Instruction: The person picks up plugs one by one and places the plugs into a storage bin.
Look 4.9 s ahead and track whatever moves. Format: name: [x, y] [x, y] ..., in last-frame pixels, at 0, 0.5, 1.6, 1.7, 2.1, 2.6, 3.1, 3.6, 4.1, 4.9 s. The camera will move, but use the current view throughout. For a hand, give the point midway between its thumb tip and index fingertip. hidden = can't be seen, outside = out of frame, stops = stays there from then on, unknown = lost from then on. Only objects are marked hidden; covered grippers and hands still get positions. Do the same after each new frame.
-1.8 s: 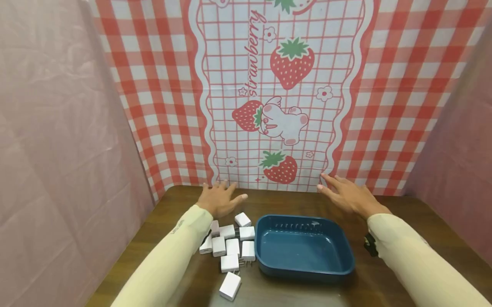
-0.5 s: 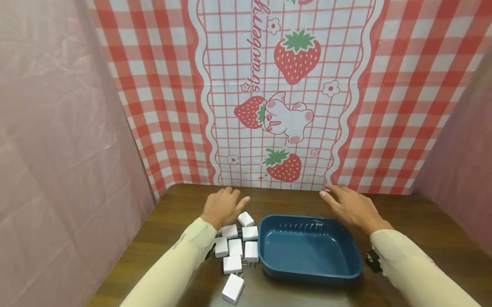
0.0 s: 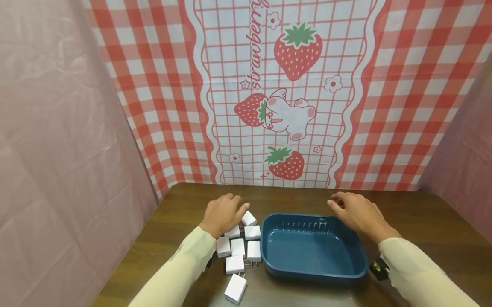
white plug adapter: [235, 288] [235, 288] [235, 288] [235, 288] [235, 288] [241, 285] [240, 288] [240, 288] [244, 286] [278, 264]
left hand: [250, 203] [255, 215] [253, 240] [252, 245] [249, 268] [253, 277] [249, 285] [249, 287] [256, 282] [291, 258]
right hand: [333, 200] [340, 212] [350, 245] [350, 247] [349, 251] stops

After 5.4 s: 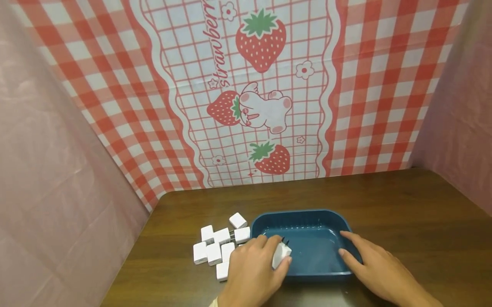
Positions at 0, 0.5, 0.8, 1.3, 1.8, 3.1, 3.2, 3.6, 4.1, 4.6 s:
white plug adapter: [281, 254] [296, 249] [300, 247] [315, 252] [321, 251] [325, 255] [325, 255] [325, 259] [321, 259] [321, 259]
left hand: [289, 247] [304, 242] [307, 241] [322, 247] [327, 249] [330, 251] [329, 250] [323, 248] [315, 239] [304, 236]

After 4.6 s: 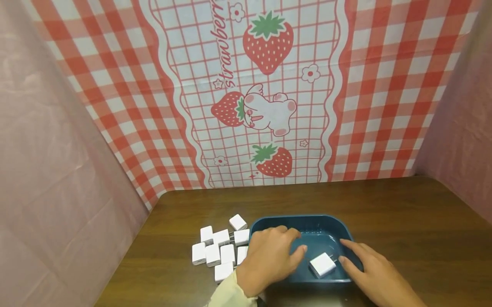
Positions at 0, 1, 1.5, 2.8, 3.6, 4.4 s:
left hand: [306, 240] [267, 235] [244, 242] [233, 264] [232, 272] [236, 272]

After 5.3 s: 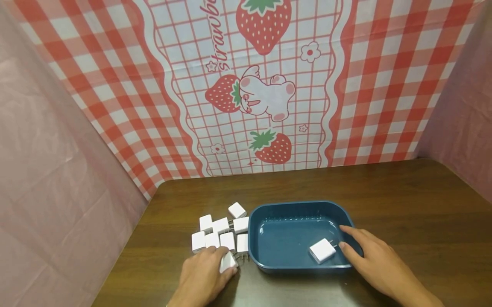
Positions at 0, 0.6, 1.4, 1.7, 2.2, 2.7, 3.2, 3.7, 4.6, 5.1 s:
white plug adapter: [228, 262] [236, 243] [272, 241] [281, 243] [292, 242] [294, 245] [296, 250] stops
left hand: [236, 259] [243, 242] [279, 241] [288, 243] [299, 242] [301, 244] [299, 242] [293, 234] [247, 222] [229, 228]

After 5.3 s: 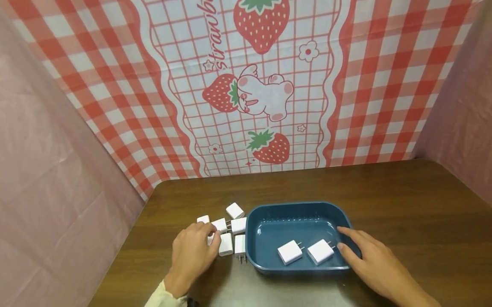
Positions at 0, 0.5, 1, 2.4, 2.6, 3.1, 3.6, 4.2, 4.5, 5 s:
white plug adapter: [225, 244] [225, 244] [225, 244] [225, 244] [225, 244] [225, 244] [224, 247] [225, 240] [226, 238] [229, 229]
left hand: [222, 232] [218, 235] [222, 237] [229, 241] [229, 243] [227, 245] [227, 247] [229, 242] [229, 241] [233, 232]

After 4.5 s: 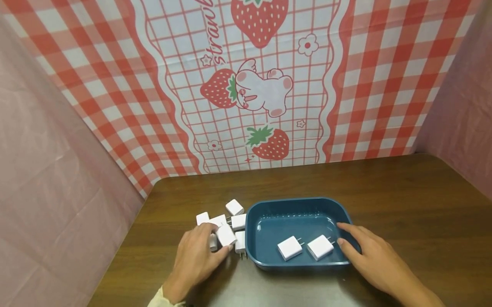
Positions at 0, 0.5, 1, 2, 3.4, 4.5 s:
white plug adapter: [225, 235] [228, 227] [239, 224] [258, 225] [291, 223] [322, 223]
left hand: [229, 238] [232, 230] [243, 228] [262, 226] [295, 221] [324, 219]

